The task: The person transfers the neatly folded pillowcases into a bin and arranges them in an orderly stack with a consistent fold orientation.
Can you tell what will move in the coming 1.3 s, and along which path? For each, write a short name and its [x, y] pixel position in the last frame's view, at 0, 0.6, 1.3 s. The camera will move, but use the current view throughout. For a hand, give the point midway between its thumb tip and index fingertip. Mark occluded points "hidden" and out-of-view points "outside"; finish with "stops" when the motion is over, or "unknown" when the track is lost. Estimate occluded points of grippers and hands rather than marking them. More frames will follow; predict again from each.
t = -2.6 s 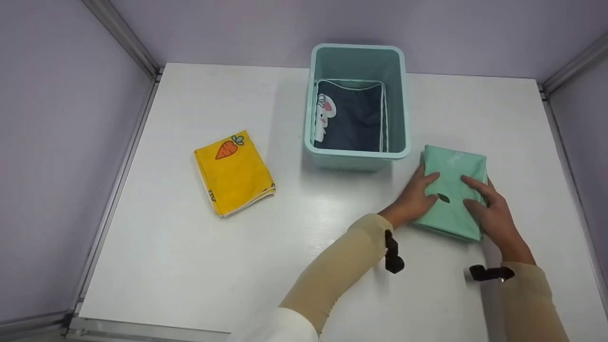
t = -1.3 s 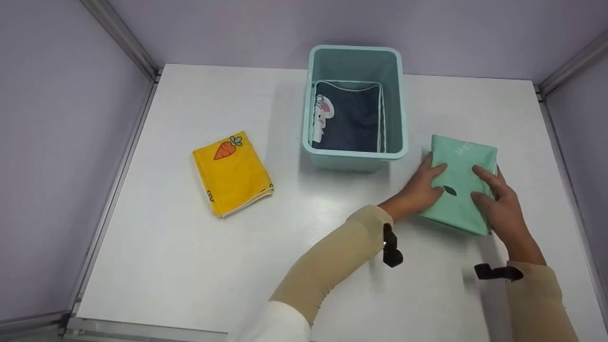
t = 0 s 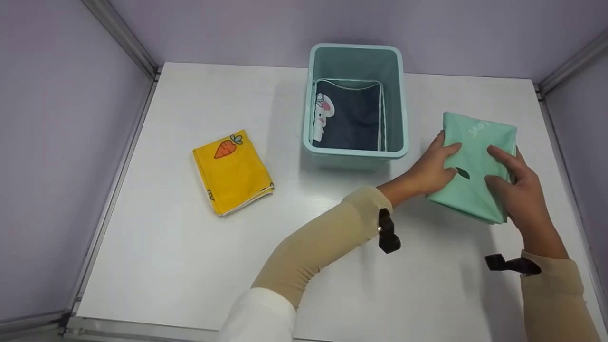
folded mint green pillowcase: [473, 167] [476, 156] [475, 147]
left hand: [457, 154] [459, 142] [457, 133]
right hand: [488, 160] [491, 149] [490, 137]

